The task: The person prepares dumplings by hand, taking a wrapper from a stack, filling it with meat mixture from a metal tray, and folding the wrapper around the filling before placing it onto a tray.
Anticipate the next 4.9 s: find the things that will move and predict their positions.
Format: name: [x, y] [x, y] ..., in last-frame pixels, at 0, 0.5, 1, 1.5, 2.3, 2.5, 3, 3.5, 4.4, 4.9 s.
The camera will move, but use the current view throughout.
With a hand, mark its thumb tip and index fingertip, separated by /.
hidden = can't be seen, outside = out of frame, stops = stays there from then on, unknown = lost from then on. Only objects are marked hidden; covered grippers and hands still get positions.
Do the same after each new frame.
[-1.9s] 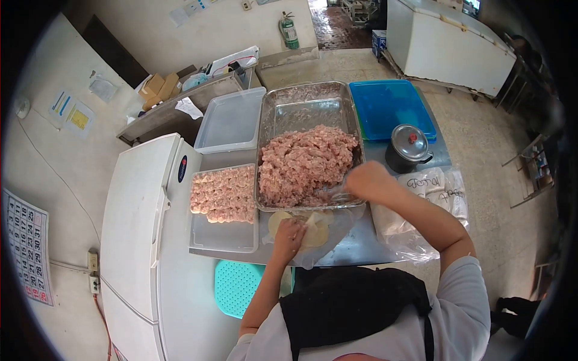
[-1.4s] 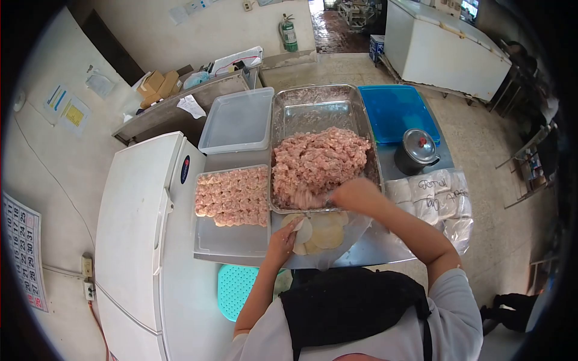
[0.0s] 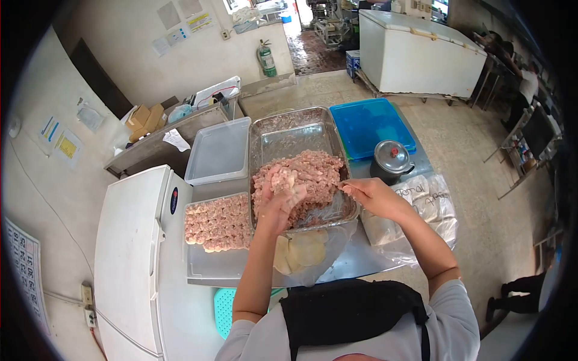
metal spreading knife: [331, 185] [337, 198] [332, 192] [339, 178] [333, 189] [313, 200] [290, 209] [257, 234] [288, 227] [314, 201]
dumpling wrapper with filling: [287, 183] [302, 207] [295, 204] [285, 196] [285, 204] [282, 205] [239, 215] [175, 236] [200, 247] [200, 247]
left hand: [288, 189]/[288, 171] [316, 215]/[303, 195] [308, 210]/[304, 198] [303, 200]/[288, 170] [303, 208]/[293, 189] [296, 212]/[292, 197] [254, 224]/[248, 211] [183, 246]/[175, 231] [197, 255]/[184, 236] [264, 221]/[261, 200]
right hand: [345, 194]/[341, 189] [353, 202]/[346, 197] [348, 201]/[341, 195] [358, 182]/[354, 178] [354, 195]/[347, 189] [339, 205]/[333, 194] [311, 220]/[312, 212] [268, 250]/[270, 242] [299, 250]/[300, 244] [321, 208]/[326, 208]

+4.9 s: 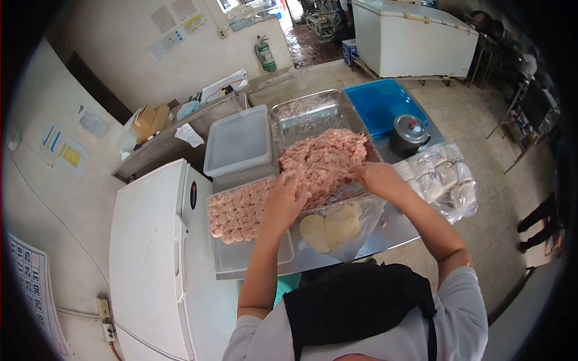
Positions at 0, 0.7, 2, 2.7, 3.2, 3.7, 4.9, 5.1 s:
metal spreading knife: [352, 170] [343, 177] [322, 197] [356, 167] [376, 158] [358, 160] [290, 206] [305, 200]
dumpling wrapper with filling: hidden [335, 225] [269, 206] [317, 172] [340, 163] [316, 173] [249, 211] [210, 232]
left hand: [308, 193]/[301, 173] [345, 224]/[343, 219] [259, 202]/[262, 195] [291, 161]/[313, 151] [350, 167]/[335, 136] [328, 177]/[319, 168] [266, 222]/[256, 208] [220, 241]/[208, 230]
right hand: [360, 175]/[364, 175] [357, 176]/[358, 176] [334, 198]/[335, 199] [376, 176]/[375, 169] [392, 157]/[390, 161] [377, 163]/[373, 157] [314, 213]/[312, 205] [321, 215]/[317, 204]

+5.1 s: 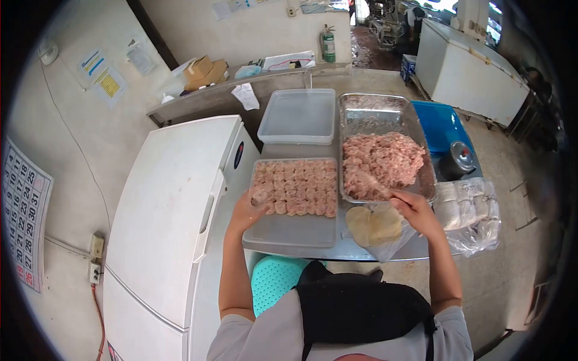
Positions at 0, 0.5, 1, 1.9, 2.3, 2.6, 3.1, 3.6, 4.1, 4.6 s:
metal spreading knife: [380, 188] [386, 195] [393, 195] [402, 207] [405, 193] [416, 182] [429, 169] [417, 192] [415, 196] [408, 195]
left hand: [269, 207]/[259, 193] [261, 211]/[251, 195] [251, 212]/[250, 197] [283, 214]/[281, 201] [290, 215]/[287, 200] [293, 212]/[290, 197] [300, 218]/[294, 197] [292, 215]/[289, 218] [307, 220]/[282, 215] [300, 227]/[289, 208]
right hand: [393, 205]/[389, 195] [396, 218]/[392, 213] [402, 221]/[397, 217] [408, 232]/[405, 229] [410, 218]/[409, 213] [428, 199]/[426, 193] [439, 172]/[443, 174] [432, 195]/[434, 197] [429, 201]/[429, 202] [419, 201]/[426, 201]

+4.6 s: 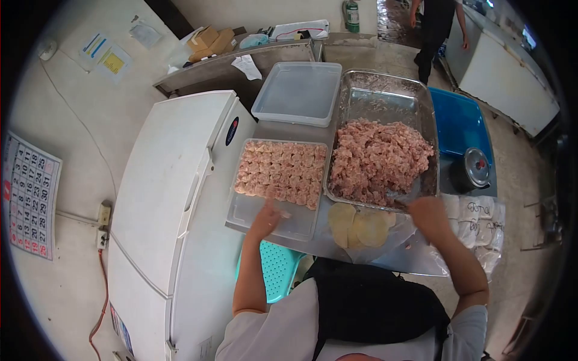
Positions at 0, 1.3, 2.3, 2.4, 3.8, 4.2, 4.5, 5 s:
metal spreading knife: [400, 203] [377, 202] [403, 183] [397, 180] [408, 196] [415, 196] [407, 186] [411, 196]
dumpling wrapper with filling: hidden [344, 215] [371, 173] [380, 162] [387, 189] [382, 188] [374, 177] [390, 185]
left hand: [279, 216]/[272, 194] [344, 224]/[343, 218] [352, 156]/[372, 156] [353, 144]/[383, 146] [404, 203]/[398, 174] [394, 202]/[387, 175] [390, 193]/[381, 172] [402, 202]/[393, 176]
right hand: [411, 213]/[419, 215] [388, 207]/[392, 206] [411, 193]/[406, 196] [405, 195]/[403, 187] [431, 207]/[426, 199] [437, 202]/[431, 196] [427, 197]/[424, 186] [437, 209]/[433, 199]

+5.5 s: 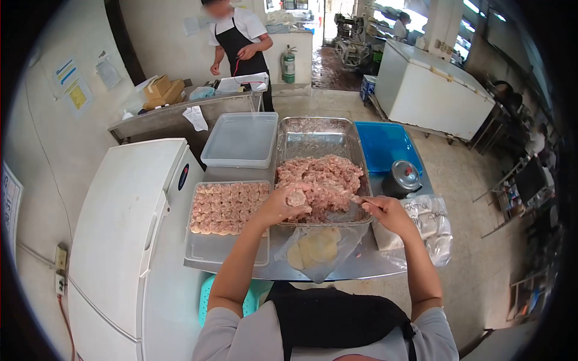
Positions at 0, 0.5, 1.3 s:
metal spreading knife: [354, 198] [319, 218] [343, 219]
dumpling wrapper with filling: [295, 199] [246, 230] [259, 239]
left hand: [312, 212]/[306, 193] [252, 242]/[247, 224] [258, 247]/[253, 233]
right hand: [365, 208]/[362, 205] [338, 235]/[337, 229] [363, 228]/[366, 227]

